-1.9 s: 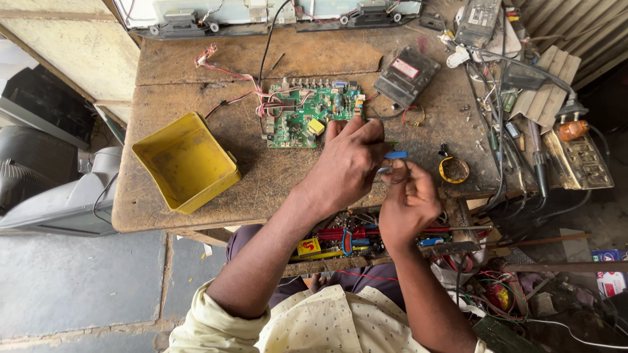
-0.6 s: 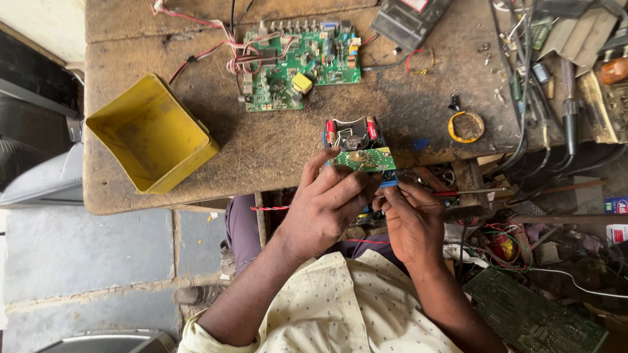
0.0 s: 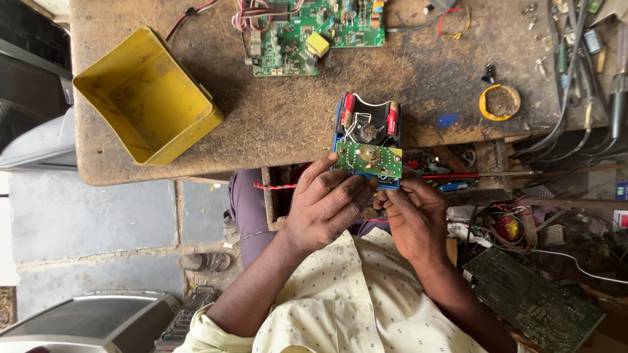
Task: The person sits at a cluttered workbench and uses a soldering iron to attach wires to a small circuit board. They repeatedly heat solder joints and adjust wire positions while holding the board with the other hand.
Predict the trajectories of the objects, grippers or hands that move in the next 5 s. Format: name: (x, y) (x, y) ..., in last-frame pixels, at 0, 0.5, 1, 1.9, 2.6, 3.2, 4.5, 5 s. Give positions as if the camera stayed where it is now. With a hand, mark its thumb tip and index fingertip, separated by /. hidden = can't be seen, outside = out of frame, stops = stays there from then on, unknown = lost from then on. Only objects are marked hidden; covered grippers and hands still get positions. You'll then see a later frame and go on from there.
open blue multimeter with green circuit board and red batteries: (369, 141) (367, 142) (365, 141) (376, 136) (420, 89) (411, 84) (409, 79) (414, 78)
left hand: (367, 203)/(374, 186) (359, 190)/(333, 183) (363, 197)/(338, 192) (365, 196)/(381, 163) (411, 106)/(428, 79) (404, 95)/(427, 72) (391, 90)/(423, 64) (399, 97)/(425, 70)
right hand: (395, 190)/(396, 180) (389, 195)/(391, 184) (387, 192)/(385, 182) (408, 172)/(410, 163) (431, 108)/(440, 96) (428, 94)/(437, 87) (427, 85)/(422, 83) (419, 97)/(429, 84)

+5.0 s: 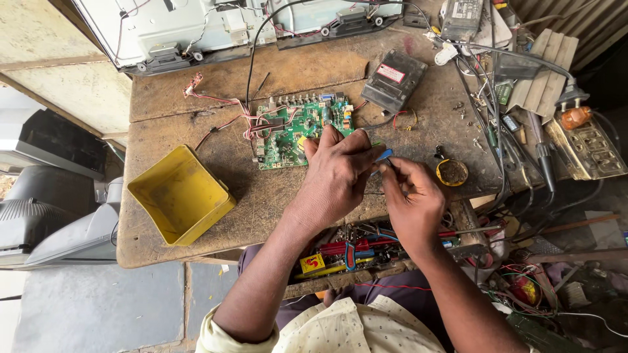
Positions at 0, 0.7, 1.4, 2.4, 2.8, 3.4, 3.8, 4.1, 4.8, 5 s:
open blue multimeter with green circuit board and red batteries: (377, 157) (375, 160) (376, 156) (378, 159) (379, 160) (381, 160) (381, 167) (367, 191) (361, 212) (362, 214)
left hand: (369, 170)/(383, 151) (368, 172)/(385, 151) (365, 173)/(384, 150) (369, 176)/(386, 152) (366, 178)/(387, 154) (371, 178)/(390, 155) (370, 186)/(392, 162) (375, 229)/(397, 196) (368, 261)/(369, 264) (370, 258)/(374, 255)
right hand: (386, 169)/(391, 160) (392, 164)/(395, 158) (390, 160)/(387, 161) (389, 171)/(394, 165) (390, 168)/(393, 163) (393, 163)/(394, 162) (393, 176)/(398, 169) (399, 214)/(398, 204) (394, 247)/(392, 238) (394, 247)/(393, 239)

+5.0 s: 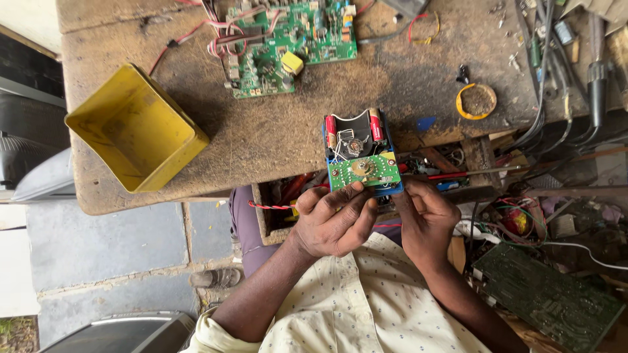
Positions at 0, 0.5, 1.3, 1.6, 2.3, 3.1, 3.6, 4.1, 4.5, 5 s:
open blue multimeter with green circuit board and red batteries: (361, 154) (387, 113) (384, 99) (379, 100) (376, 104) (377, 93) (370, 88) stops
soldering iron: (597, 73) (597, 73) (597, 73) (597, 73) (597, 73) (597, 73) (595, 79) outside (503, 198) (459, 175)
thin black wire: hidden (381, 154) (380, 144) (380, 144) (410, 127) hidden hidden hidden (392, 115) hidden
left hand: (369, 207)/(375, 205) (367, 141)/(401, 108) (371, 118)/(406, 79) (391, 133)/(400, 107) (396, 157)/(387, 114) (379, 131)/(389, 114) (381, 127)/(389, 112) stops
right hand: (397, 191)/(397, 181) (399, 128)/(398, 125) (401, 131)/(402, 118) (394, 130)/(397, 117) (406, 134)/(407, 124) (402, 133)/(397, 126) (582, 110)/(610, 104) outside (516, 223)/(547, 210) (463, 199)/(484, 191)

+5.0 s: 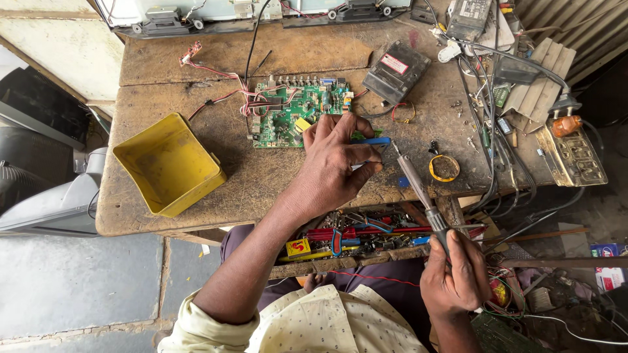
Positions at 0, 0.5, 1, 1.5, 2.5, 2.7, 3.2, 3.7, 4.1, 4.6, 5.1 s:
soldering iron: (434, 216) (427, 214) (426, 213) (425, 213) (427, 212) (426, 211) (423, 211) stops
right hand: (438, 237)/(453, 229) (429, 232)/(442, 226) (428, 234)/(443, 226) (427, 234)/(441, 227) (429, 232)/(443, 225) (428, 232)/(441, 224) (425, 233)/(439, 226) (423, 229)/(436, 225) stops

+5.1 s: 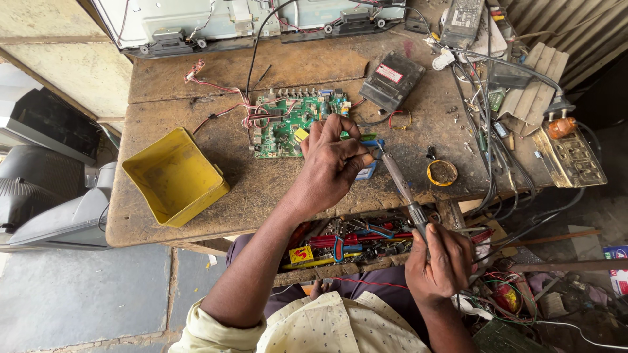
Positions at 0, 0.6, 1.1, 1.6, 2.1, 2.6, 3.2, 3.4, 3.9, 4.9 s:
soldering iron: (415, 212) (419, 210) (417, 212) (419, 212) (417, 213) (417, 215) (443, 203) (532, 188) (531, 154) (525, 151)
thin black wire: hidden hidden hidden hidden hidden (364, 163) (365, 158) (371, 156) (377, 160) (376, 169)
left hand: (372, 165)/(367, 158) (371, 175)/(367, 165) (372, 178)/(368, 166) (372, 175)/(367, 165) (371, 174)/(366, 164) (370, 173)/(366, 165) (371, 168)/(368, 157) (372, 167)/(370, 156) (373, 168)/(371, 157) (372, 174)/(371, 164)
right hand: (419, 230)/(432, 224) (421, 229)/(435, 222) (419, 229)/(431, 223) (421, 230)/(434, 224) (421, 230)/(435, 224) (421, 232)/(434, 226) (451, 223)/(466, 215) (533, 208)/(549, 200) (529, 174)/(541, 164) (390, 176)/(394, 178)

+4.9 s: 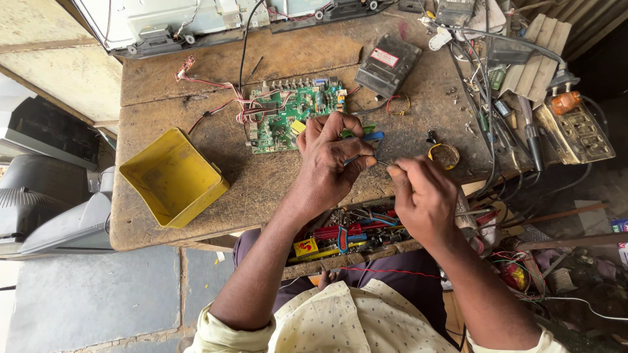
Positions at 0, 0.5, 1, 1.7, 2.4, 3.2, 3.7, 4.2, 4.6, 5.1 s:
open blue multimeter with green circuit board and red batteries: (362, 143) (362, 143) (363, 142) (367, 145) (367, 151) (367, 151) (367, 153) (369, 155) stops
thin black wire: (378, 162) (379, 162) (382, 164) (386, 160) (370, 180) (370, 181) (369, 180) (371, 184) stops
left hand: (374, 167)/(372, 157) (375, 167)/(372, 157) (375, 169)/(372, 159) (377, 167)/(375, 156) (353, 155)/(368, 123) (356, 159)/(370, 127) (354, 161)/(371, 129) (356, 163)/(374, 133) (355, 169)/(381, 144) (364, 168)/(384, 146)
right hand: (393, 167)/(397, 169) (407, 175)/(413, 161) (401, 168)/(400, 169) (397, 165)/(393, 155) (386, 165)/(385, 162) (381, 160)/(381, 162) (386, 158)/(383, 153) (386, 159)/(385, 157) (385, 158)/(385, 155) (388, 166)/(386, 160)

